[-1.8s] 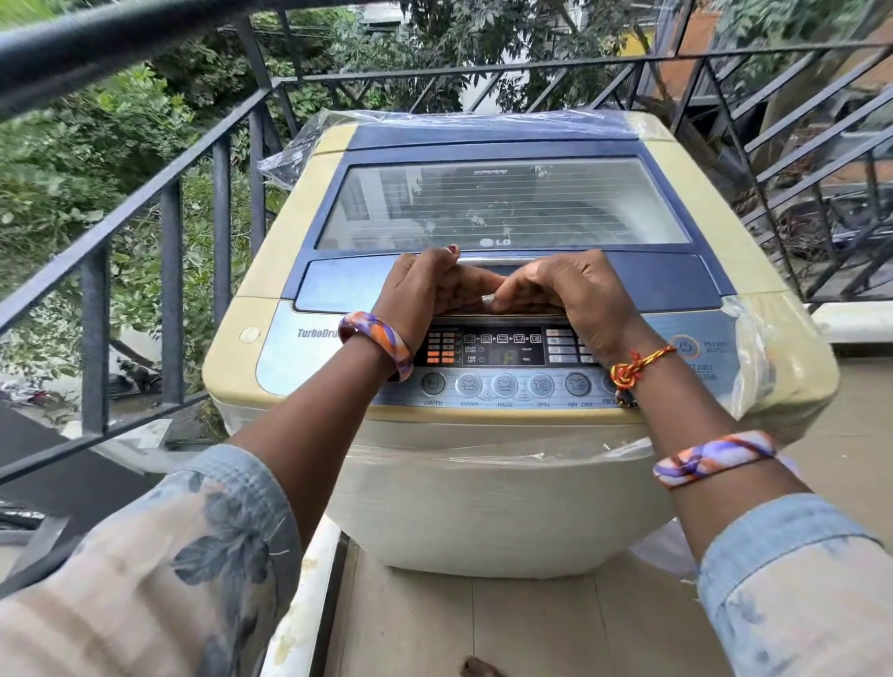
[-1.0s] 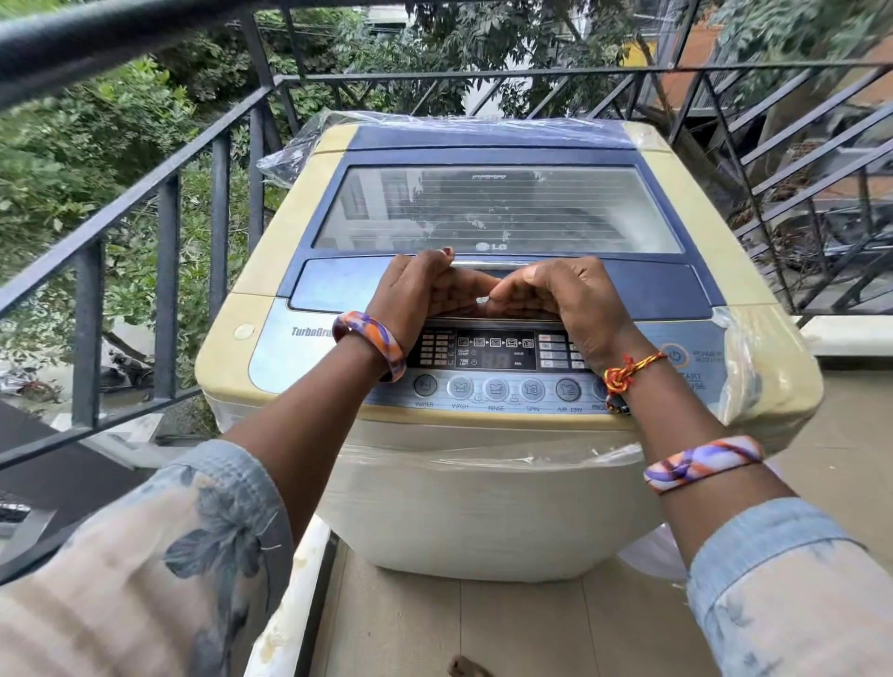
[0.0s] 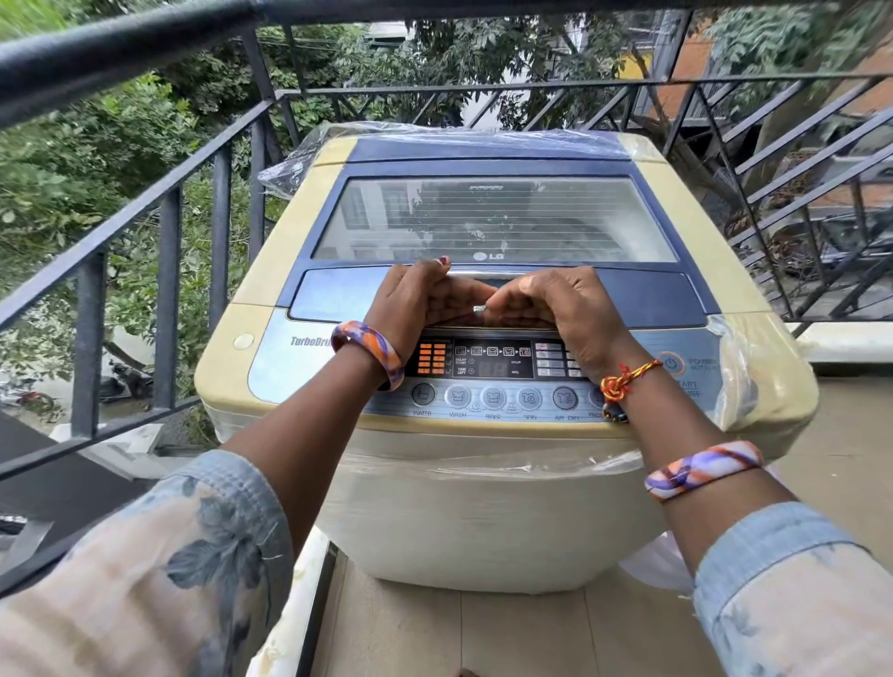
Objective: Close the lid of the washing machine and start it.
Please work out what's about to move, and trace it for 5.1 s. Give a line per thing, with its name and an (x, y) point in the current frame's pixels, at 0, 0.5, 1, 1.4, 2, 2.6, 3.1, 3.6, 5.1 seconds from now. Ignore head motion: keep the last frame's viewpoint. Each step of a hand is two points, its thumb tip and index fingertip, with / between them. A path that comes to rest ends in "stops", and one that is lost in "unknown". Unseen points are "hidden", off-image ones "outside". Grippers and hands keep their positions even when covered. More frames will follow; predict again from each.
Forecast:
left hand: (444, 263)/(494, 296) (445, 263)/(495, 295) (445, 263)/(497, 294) (444, 264)/(494, 289) (445, 269)/(494, 294) (444, 267)/(491, 290) (444, 266)/(492, 291) (445, 266)/(490, 295) (474, 297)/(482, 306)

